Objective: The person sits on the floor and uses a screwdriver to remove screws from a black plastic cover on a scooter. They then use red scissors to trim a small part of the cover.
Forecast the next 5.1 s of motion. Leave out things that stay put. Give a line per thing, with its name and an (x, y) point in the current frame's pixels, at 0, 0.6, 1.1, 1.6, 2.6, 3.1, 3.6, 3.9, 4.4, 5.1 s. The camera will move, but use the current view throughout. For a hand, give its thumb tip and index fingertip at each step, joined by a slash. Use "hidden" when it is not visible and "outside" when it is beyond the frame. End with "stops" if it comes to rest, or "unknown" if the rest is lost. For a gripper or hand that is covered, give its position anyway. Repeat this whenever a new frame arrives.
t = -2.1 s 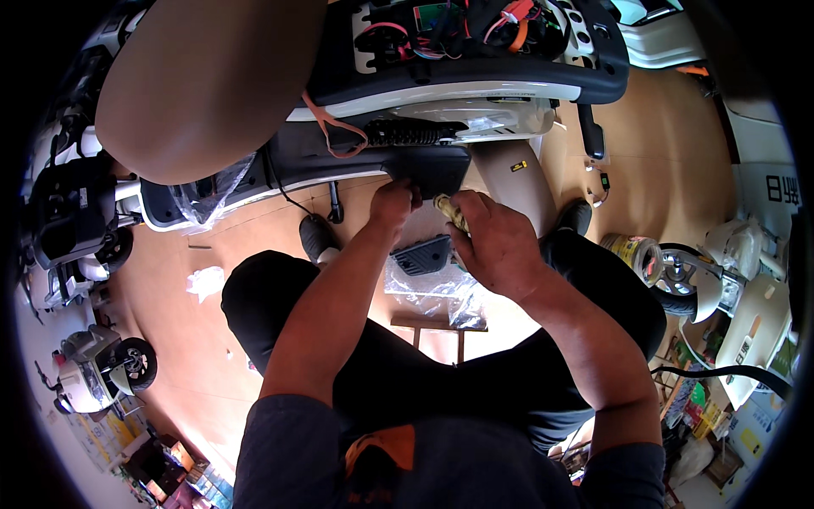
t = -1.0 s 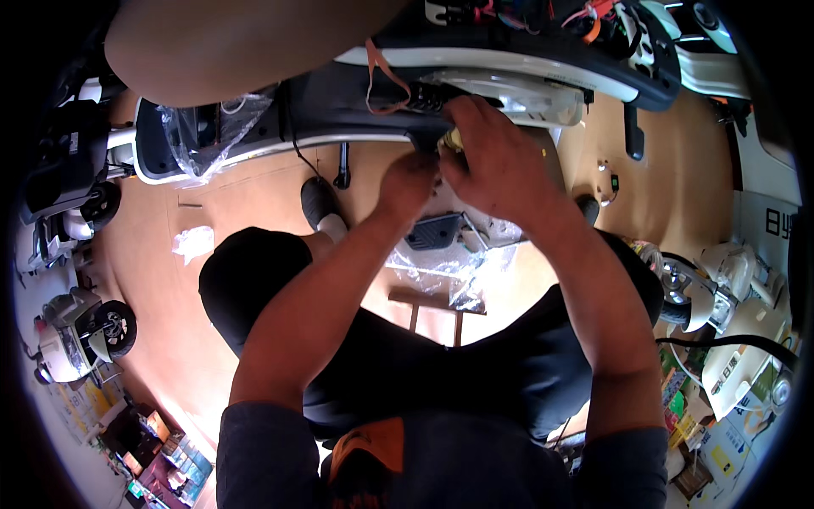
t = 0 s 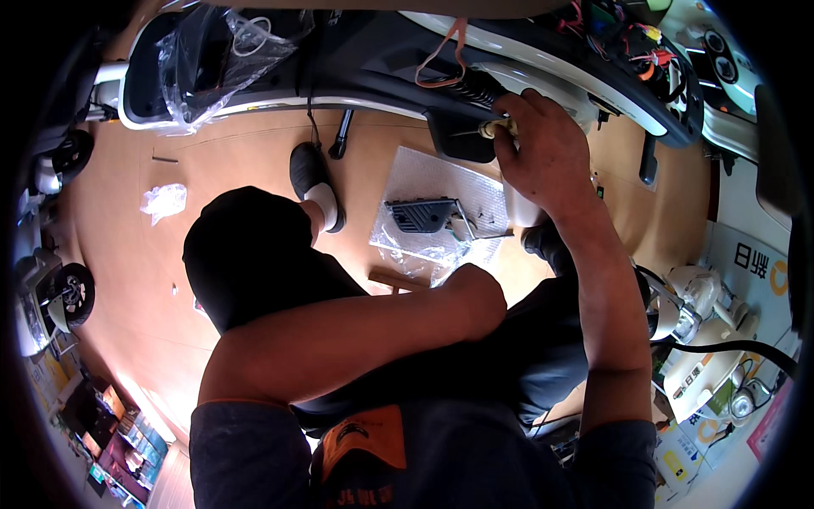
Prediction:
yellow-handled screwdriver: (495, 129) (494, 145) (498, 137) (506, 166) (495, 143) (500, 141) (499, 174) (505, 159) (502, 127) (489, 158)
left hand: (478, 321)/(474, 312) (477, 260)/(477, 256) (504, 156)/(511, 169) (465, 147)/(485, 153) (479, 130)/(485, 132) (485, 130)/(498, 132) (489, 149)/(494, 159) (488, 141)/(495, 151) (452, 132)/(464, 148) (447, 145)/(448, 145)
right hand: (501, 128)/(509, 109) (499, 158)/(509, 138) (502, 149)/(509, 130) (508, 181)/(514, 160) (507, 161)/(506, 143) (494, 137)/(502, 129) (515, 194)/(500, 166) (509, 165)/(508, 147) (500, 127)/(515, 109) (444, 181)/(443, 162)

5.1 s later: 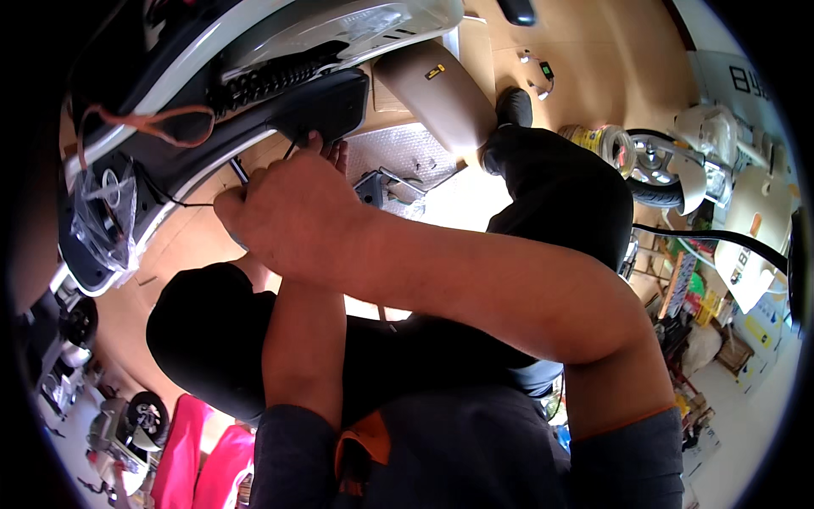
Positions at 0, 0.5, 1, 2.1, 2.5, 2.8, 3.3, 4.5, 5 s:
yellow-handled screwdriver: (282, 162) (296, 110) (403, 112) (425, 138) stops
left hand: (325, 130)/(330, 127) (319, 130)/(324, 126) (305, 135)/(310, 131) (341, 96)/(349, 71) (341, 95)/(342, 79) (343, 93)/(344, 77) (342, 93)/(342, 73) (366, 302)/(358, 275) (369, 304)/(360, 279)
right hand: (268, 212)/(258, 193) (296, 137)/(307, 90) (390, 127)/(400, 106) (365, 87)/(338, 92) (374, 119)/(346, 118) (374, 97)/(345, 96) (359, 111)/(335, 121) (441, 172)/(444, 162) (431, 153)/(437, 142)

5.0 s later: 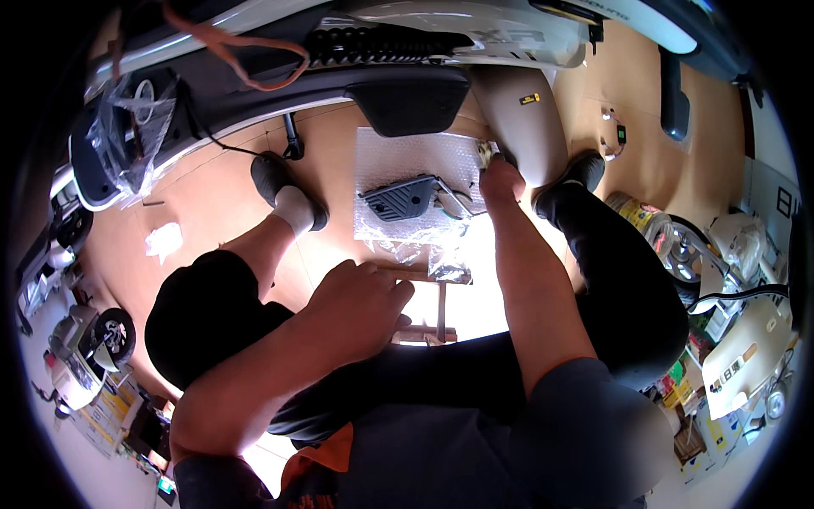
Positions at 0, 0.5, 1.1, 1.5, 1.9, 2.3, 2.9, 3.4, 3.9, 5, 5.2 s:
yellow-handled screwdriver: (487, 153) (479, 146) (522, 92) (530, 99) (518, 105) (509, 104) (517, 104) (510, 101) (487, 141) (493, 94) (495, 89)
left hand: (400, 320)/(399, 292) (451, 278)/(440, 251) (380, 116)/(376, 102) (379, 113)/(378, 105) stops
right hand: (484, 171)/(493, 162) (469, 162)/(479, 133) (509, 93)/(526, 75) (508, 103)/(529, 83) (501, 110)/(523, 93) (496, 110)/(516, 92) (499, 108)/(523, 88) (496, 106)/(520, 85) (475, 149)/(491, 122) (487, 98)/(498, 66) (500, 89)/(513, 61)

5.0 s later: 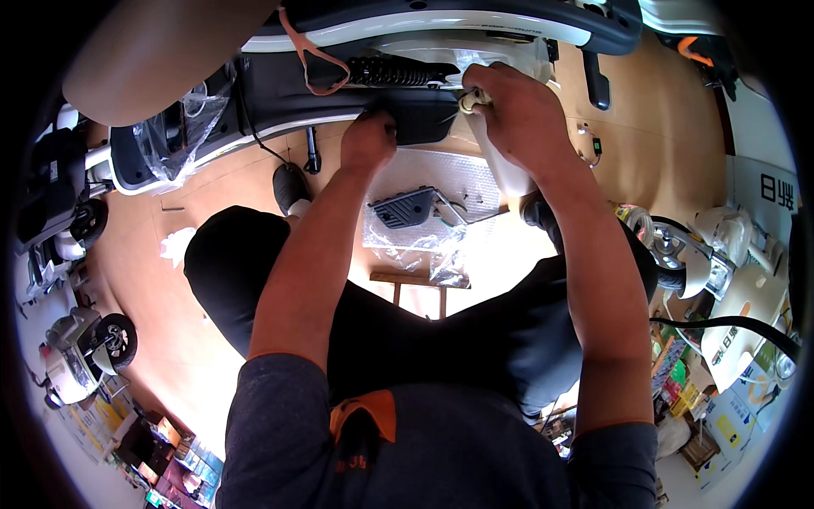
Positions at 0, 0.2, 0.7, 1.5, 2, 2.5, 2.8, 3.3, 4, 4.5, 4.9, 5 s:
yellow-handled screwdriver: (473, 99) (475, 98) (474, 109) (478, 106) (478, 106) (477, 103) (477, 103) (475, 102) (470, 114) (474, 114) (480, 118) (466, 126)
left hand: (392, 129)/(390, 127) (388, 128)/(388, 125) (391, 127)/(386, 123) (388, 128)/(386, 121) (368, 115)/(374, 115) (368, 110)/(366, 105) (372, 115)/(372, 113) (395, 135)/(396, 139) (436, 131)/(436, 129) (449, 128)/(448, 126) stops
right hand: (471, 105)/(477, 82) (480, 100)/(488, 79) (476, 115)/(477, 91) (475, 112)/(485, 88) (476, 106)/(493, 91) (478, 104)/(493, 90) (475, 106)/(493, 91) (464, 106)/(484, 88) (462, 114)/(486, 96) (475, 122)/(486, 102) (482, 126)/(488, 104) (470, 138)/(478, 113)

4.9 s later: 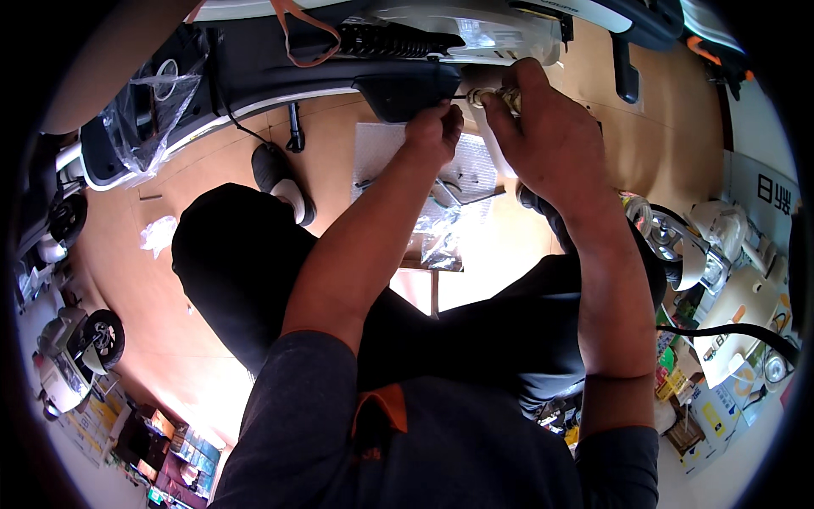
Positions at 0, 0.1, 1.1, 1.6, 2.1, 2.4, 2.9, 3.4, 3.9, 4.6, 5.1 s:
yellow-handled screwdriver: (491, 98) (475, 106) (496, 94) (486, 103) (481, 108) (478, 110) (429, 115) (429, 114) (435, 111) (502, 94) (504, 90)
left hand: (443, 102)/(448, 100) (439, 102)/(446, 98) (440, 101)/(446, 99) (441, 99)/(447, 98) (446, 113)/(449, 123) (445, 90)/(441, 97) (436, 73)/(445, 55) (437, 73)/(437, 59) (405, 120)/(411, 131) (427, 102)/(433, 106) (433, 103)/(437, 107)
right hand: (493, 107)/(501, 82) (480, 119)/(491, 92) (508, 106)/(515, 76) (500, 91)/(519, 69) (518, 54)/(532, 48) (458, 106)/(465, 114) (426, 100)/(415, 111) (421, 99)/(413, 113) (412, 112)/(425, 104) (472, 82)/(501, 66) (489, 85)/(508, 68)

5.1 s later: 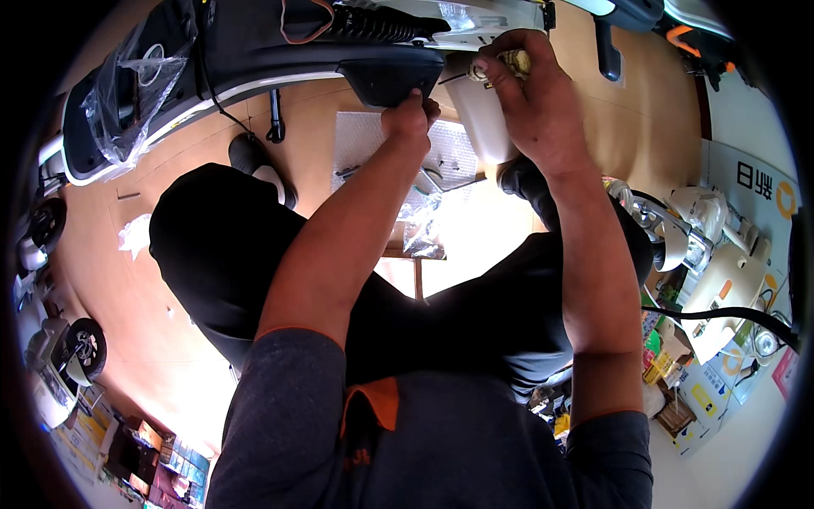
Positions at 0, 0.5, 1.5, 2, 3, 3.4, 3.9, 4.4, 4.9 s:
yellow-handled screwdriver: (495, 67) (480, 65) (475, 59) (473, 53) (461, 64) (476, 53) (473, 55) (472, 55) (458, 51)
right hand: (481, 63)/(499, 48) (464, 60)/(483, 46) (461, 53)/(481, 41) (454, 52)/(474, 30) (472, 48)/(476, 29) (455, 45)/(477, 30) (470, 44)/(503, 38) (468, 46)/(488, 29) (454, 52)/(472, 34)

